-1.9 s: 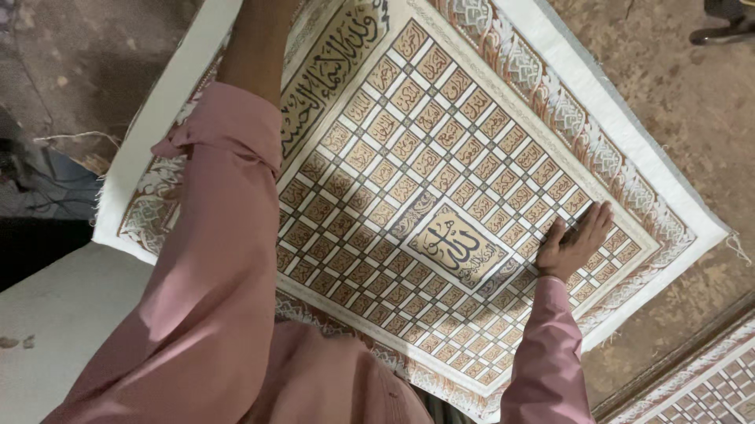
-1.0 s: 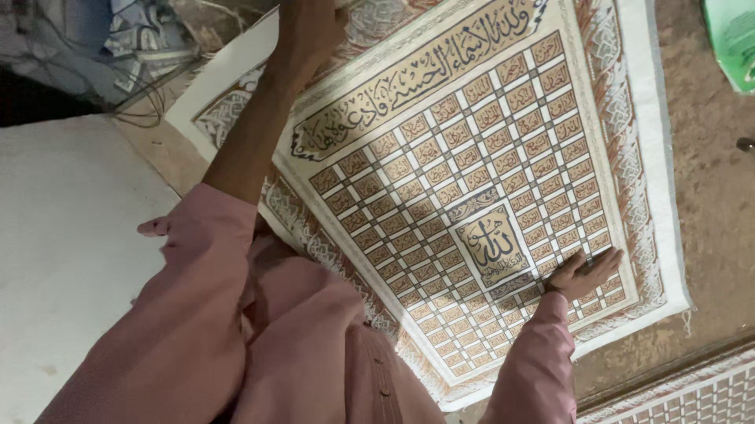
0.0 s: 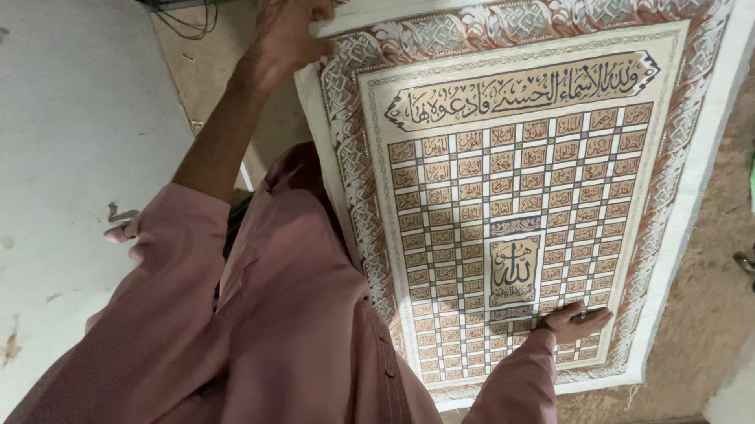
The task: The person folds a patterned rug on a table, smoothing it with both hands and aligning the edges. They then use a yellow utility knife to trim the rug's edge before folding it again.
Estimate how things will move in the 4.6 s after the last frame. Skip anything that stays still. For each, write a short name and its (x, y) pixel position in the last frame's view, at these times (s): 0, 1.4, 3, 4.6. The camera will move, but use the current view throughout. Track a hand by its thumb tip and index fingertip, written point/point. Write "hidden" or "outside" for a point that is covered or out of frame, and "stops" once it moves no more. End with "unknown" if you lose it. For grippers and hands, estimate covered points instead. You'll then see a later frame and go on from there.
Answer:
patterned rug with Arabic calligraphy: (513, 266) (402, 277) (394, 302) (514, 264)
left hand: (333, 51)/(323, 13) (385, 373)/(418, 354) (370, 351)/(395, 317) unknown
right hand: (592, 300)/(619, 306) (405, 385)/(428, 385) (399, 375)/(419, 376) (416, 357)/(441, 361)

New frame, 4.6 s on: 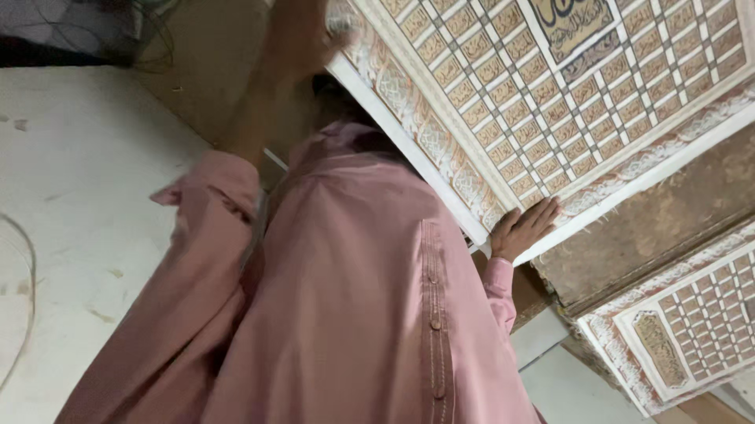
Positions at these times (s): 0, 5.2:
patterned rug with Arabic calligraphy: (570, 26) outside
right hand: (516, 202)/(548, 193) (466, 138)/(511, 149)

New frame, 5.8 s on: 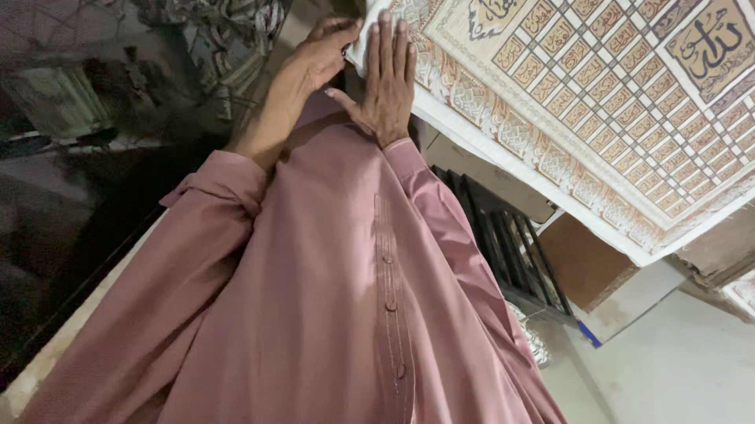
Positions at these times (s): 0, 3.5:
patterned rug with Arabic calligraphy: (708, 49) (695, 65)
left hand: (364, 16)/(363, 9) outside
right hand: (326, 90)/(380, 28) outside

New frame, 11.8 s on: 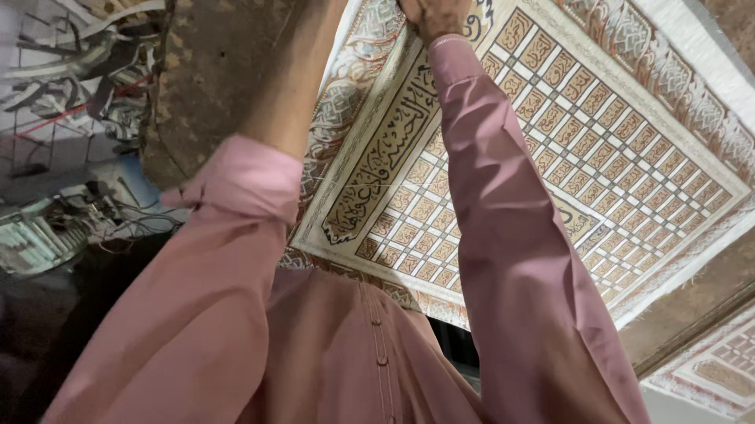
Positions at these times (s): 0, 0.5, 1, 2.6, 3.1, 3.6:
patterned rug with Arabic calligraphy: hidden (564, 193) (528, 253) (528, 218) stops

